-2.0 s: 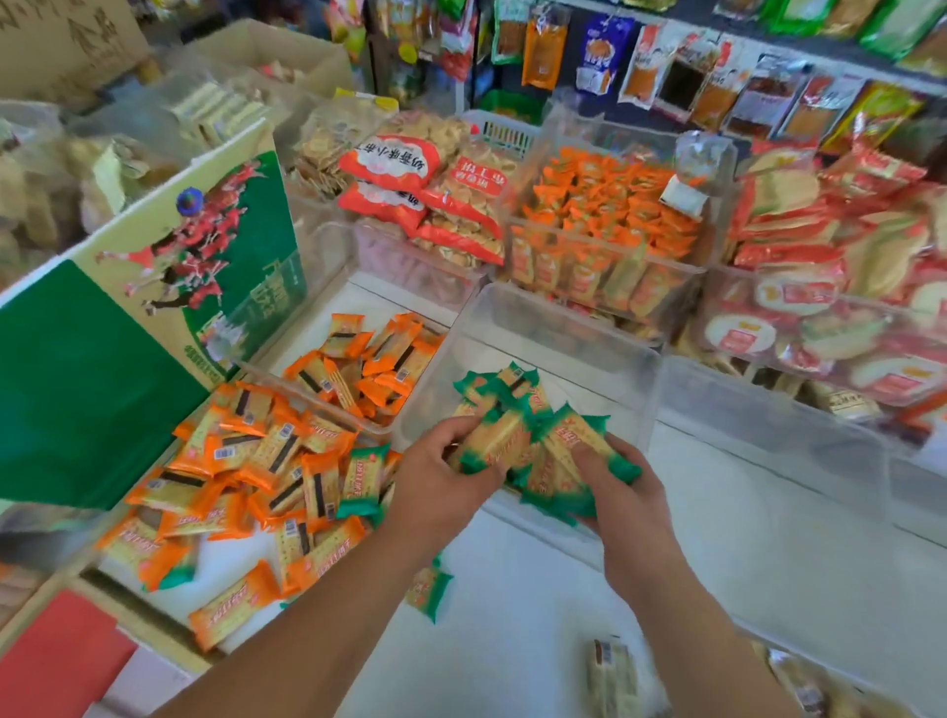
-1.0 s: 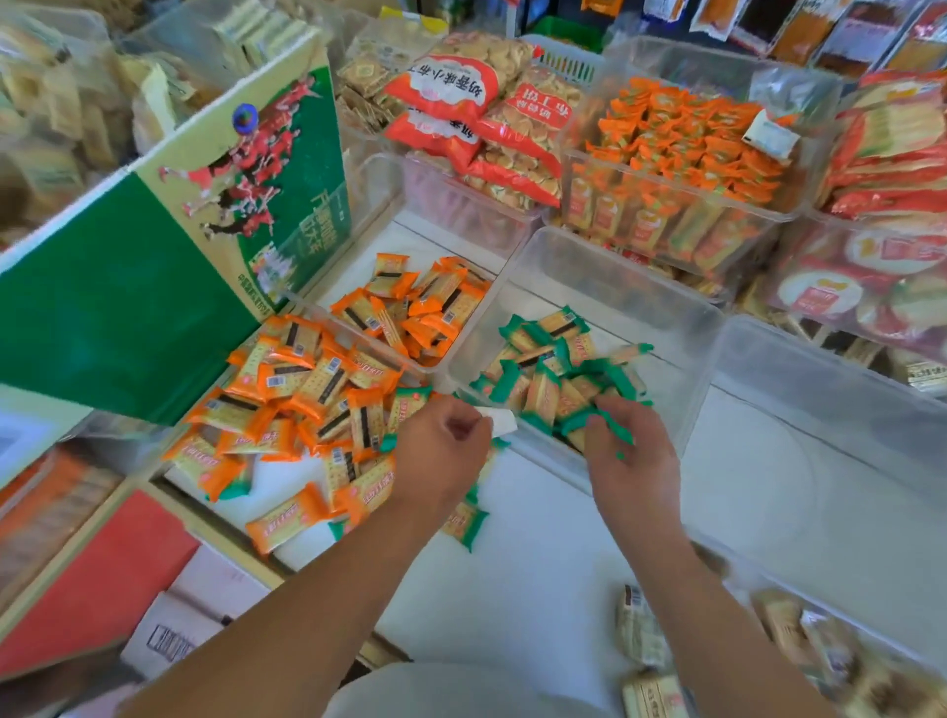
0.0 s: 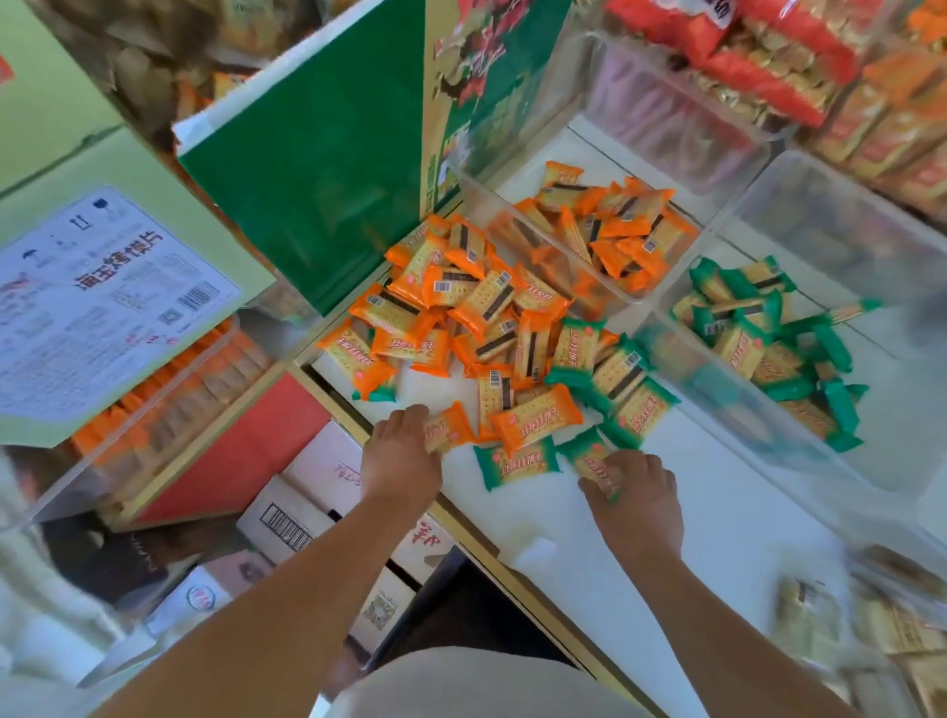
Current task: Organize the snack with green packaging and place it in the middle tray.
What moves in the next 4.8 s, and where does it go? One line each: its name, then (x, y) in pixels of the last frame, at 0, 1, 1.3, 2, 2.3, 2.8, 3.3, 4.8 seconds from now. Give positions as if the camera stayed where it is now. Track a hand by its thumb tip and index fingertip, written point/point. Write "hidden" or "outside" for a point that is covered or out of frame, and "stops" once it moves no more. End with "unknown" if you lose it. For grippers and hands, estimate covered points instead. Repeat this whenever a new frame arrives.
small bunch of orange snack packets: (441, 431) (539, 425) (560, 362) (648, 245) stops
green snack packets pair: (593, 460) (639, 421) (633, 437) (783, 340) stops
green cracker packet: (518, 462) (518, 462) (518, 462) (518, 462) (520, 463) (524, 466) (530, 432) (640, 477)
left hand: (433, 453)/(423, 413) (547, 451)/(534, 422) (578, 370)/(556, 368) (635, 303)/(633, 293) (586, 407)/(590, 405) (515, 484)/(497, 444) (532, 439)/(517, 445) (594, 419)/(592, 409)
right hand: (586, 485)/(608, 467) (619, 409)/(667, 414) (616, 419)/(653, 420) (837, 318)/(847, 319) (692, 418)/(685, 423) (598, 492)/(592, 496) (609, 431)/(623, 394) (684, 440)/(701, 441)

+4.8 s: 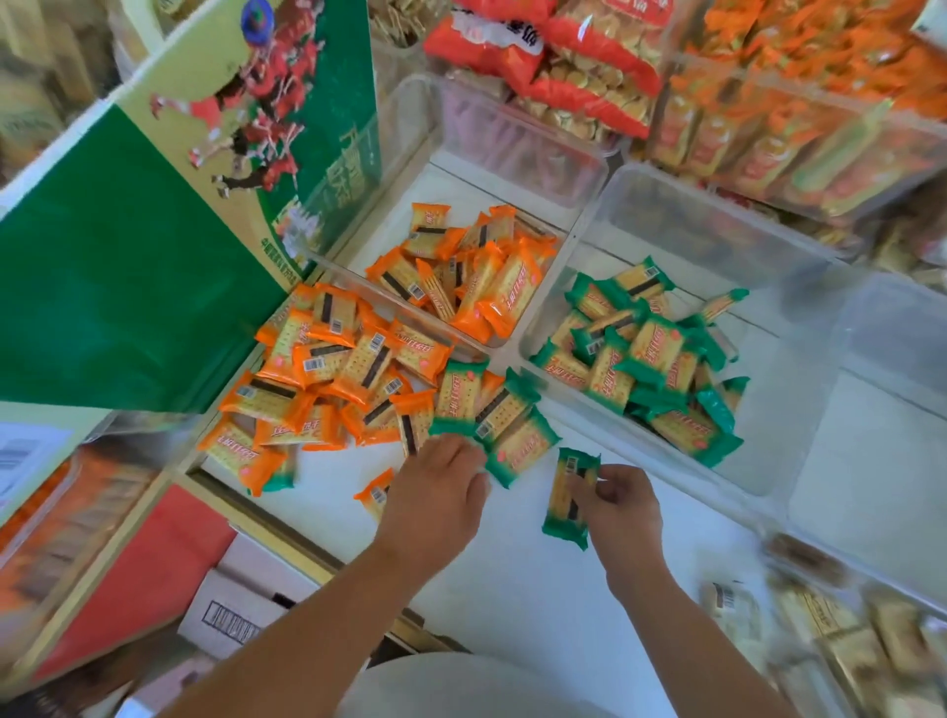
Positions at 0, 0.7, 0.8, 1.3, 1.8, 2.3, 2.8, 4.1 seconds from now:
green cracker packet: (571, 496) (590, 539) (573, 528) (552, 508) (570, 525) (704, 395) hidden hidden
stack of green cracker packets: (513, 429) (513, 429) (519, 430) (513, 471) (534, 486) (610, 367) hidden hidden
green cracker packet: (457, 397) (457, 397) (457, 397) (457, 397) (457, 397) (457, 397) (457, 397) (615, 351)
orange cracker packet: (379, 491) (379, 491) (379, 491) (379, 491) (379, 491) (379, 491) (383, 521) (486, 408)
left hand: (481, 474)/(481, 461) (515, 500)/(518, 475) (509, 471)/(505, 431) (512, 495)/(495, 453) (528, 505)/(539, 493) (595, 423)/(586, 409) (413, 519)/(362, 492) (484, 422)/(474, 417)
right hand: (575, 475)/(595, 471) (603, 509)/(624, 506) (585, 501)/(598, 497) (565, 491)/(568, 493) (570, 505)/(591, 492) (711, 373)/(756, 371) (453, 501)/(461, 472) (631, 352)/(646, 339)

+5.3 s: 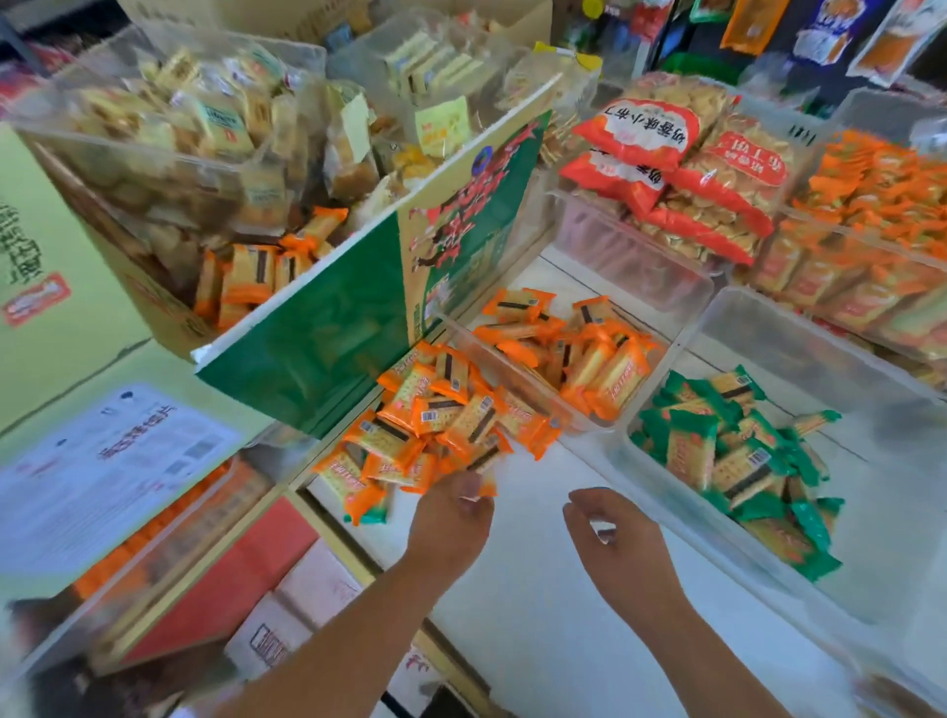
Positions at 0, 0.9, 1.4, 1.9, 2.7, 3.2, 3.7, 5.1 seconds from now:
handful of orange cracker packets: (429, 388) (437, 415) (455, 417) (492, 431) (525, 450) (537, 456) (563, 485) (593, 355)
bunch of orange cracker packets: (377, 459) (441, 493) (455, 515) (482, 524) (505, 557) stops
green cracker packet: (373, 511) (422, 533) (489, 489) stops
left hand: (489, 498)/(490, 487) (446, 523)/(410, 460) (434, 411)/(420, 376) (479, 458)/(461, 423) (502, 449)/(487, 442) (527, 464)/(500, 429) (552, 467)/(532, 484) (590, 333)/(577, 340)
right hand: (569, 508)/(569, 499) (443, 451)/(451, 414) (485, 459)/(492, 425) (524, 482)/(532, 456) (564, 487)/(561, 477) (576, 490)/(573, 480) (583, 528)/(592, 520) (640, 365)/(657, 348)

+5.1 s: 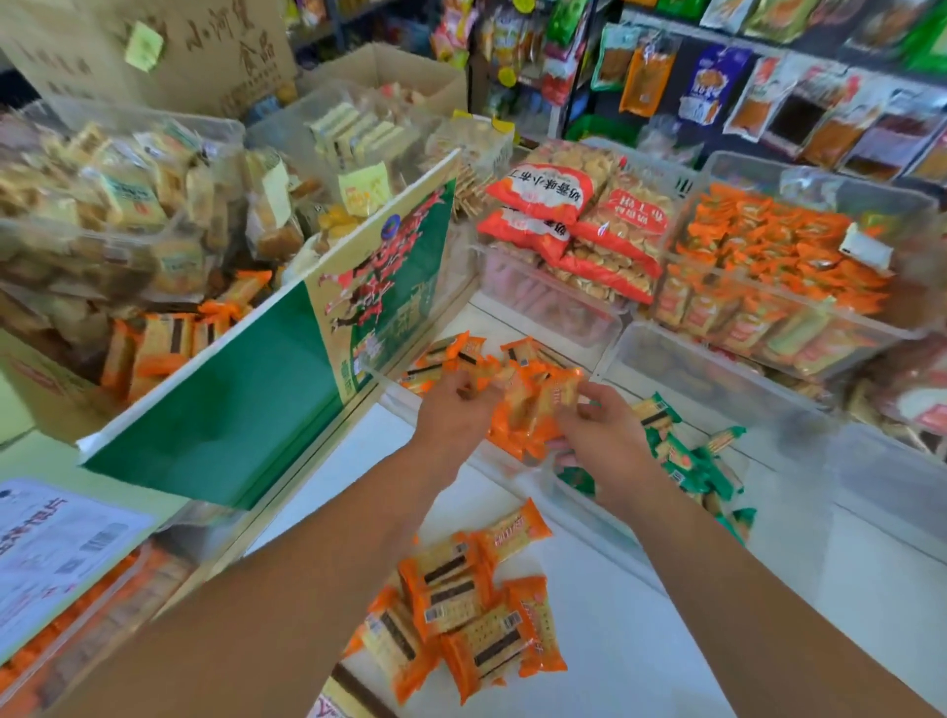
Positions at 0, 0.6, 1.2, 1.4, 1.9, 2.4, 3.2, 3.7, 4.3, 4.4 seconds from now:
bunch of orange cracker packets: (459, 614) (437, 611) (460, 606) (483, 601) (508, 530) (505, 372) (501, 366) (501, 366) hidden hidden
orange cracker packets pair: hidden hidden hidden hidden hidden (503, 565) (517, 573) (544, 573) (513, 365) (518, 374)
orange cracker packet: hidden hidden hidden hidden hidden hidden (396, 547) (434, 590) (454, 561) (446, 546)
left hand: (505, 379)/(494, 387) (386, 642)/(352, 587) (440, 636)/(380, 589) (447, 621)/(388, 567) (421, 555)/(410, 539) (464, 412)/(451, 397) (418, 564)/(372, 535) (438, 591)/(421, 605) (458, 590)/(445, 565) (455, 568)/(443, 550)
right hand: (555, 404)/(571, 386) (478, 633)/(517, 601) (500, 638)/(538, 612) (519, 635)/(549, 603) (542, 536)/(573, 514) (542, 368)/(560, 364) (489, 592)/(542, 571) (530, 579)/(550, 565) (522, 371)/(549, 357) (543, 398)/(554, 380)

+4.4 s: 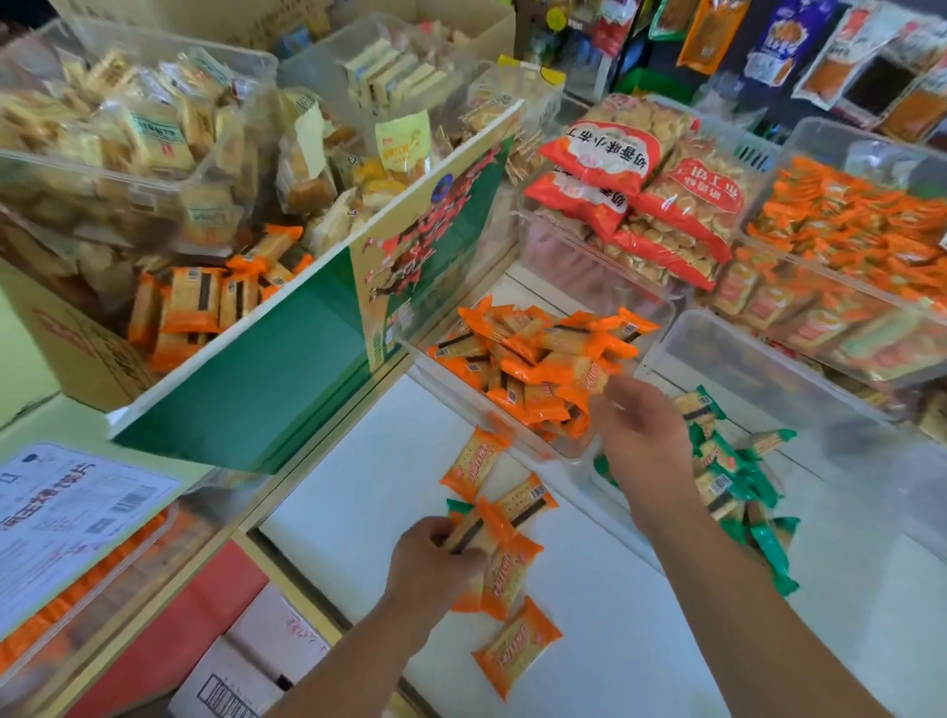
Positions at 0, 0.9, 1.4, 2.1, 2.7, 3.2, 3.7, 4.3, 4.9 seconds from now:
orange cracker packet: (473, 530) (511, 367) (511, 367) (511, 367) (511, 367) (511, 367) (511, 367) hidden hidden
orange cracker packet: (516, 645) (573, 610) (565, 384) (566, 404) (566, 404) (566, 404) (566, 404) (566, 404) hidden
trio of orange cracker packets: (524, 500) (524, 500) (547, 498) (516, 497) (532, 555) (541, 607) (602, 347) (574, 336) hidden
green cracker packet: (459, 512) (459, 512) (459, 512) (459, 512) (459, 512) (462, 576) (467, 463) (524, 345) (524, 345)
left hand: (484, 557)/(473, 536) (522, 590)/(495, 528) (536, 529)/(519, 517) (498, 505)/(465, 457) (526, 529)/(529, 527) (455, 586)/(445, 558) (478, 463)/(461, 482) (505, 423)/(502, 400) (498, 394)/(479, 402)
right hand: (596, 392)/(608, 372) (574, 613)/(584, 601) (581, 390)/(595, 380) (540, 527)/(566, 530) (534, 554)/(557, 552) (526, 588)/(558, 569) (589, 323)/(624, 334) (601, 464)/(596, 467) (552, 451)/(564, 442)

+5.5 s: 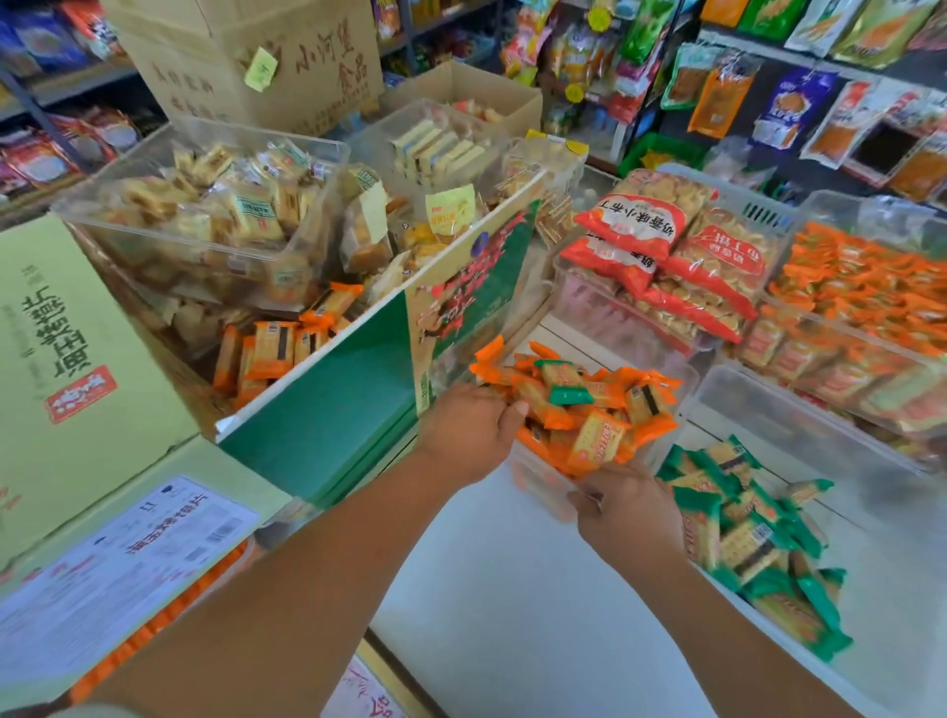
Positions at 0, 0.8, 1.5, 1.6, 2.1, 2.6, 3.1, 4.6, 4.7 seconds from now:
green cracker packet: (562, 382) (562, 382) (562, 382) (562, 382) (543, 436) (525, 487) (550, 476) hidden hidden
clear plastic tray of orange snacks: (570, 407) (505, 529) (510, 526) (508, 523) (502, 520) stops
orange cracker packets pair: hidden hidden hidden hidden (589, 468) (589, 468) (589, 468) (590, 491) (595, 483)
left hand: (522, 402)/(504, 427) (433, 460)/(416, 425) (436, 437)/(400, 386) (444, 431)/(416, 381) (546, 491)/(524, 470) (520, 483)/(502, 490) (557, 488)/(534, 460) (594, 525)/(595, 468) (588, 522)/(586, 480)
right hand: (582, 506)/(586, 511) (506, 548)/(518, 574) (497, 441)/(492, 461) (521, 444)/(514, 464) (600, 471)/(597, 470) (621, 488)/(615, 483) (615, 486)/(611, 483) (600, 503)/(608, 477) (603, 494)/(614, 475)

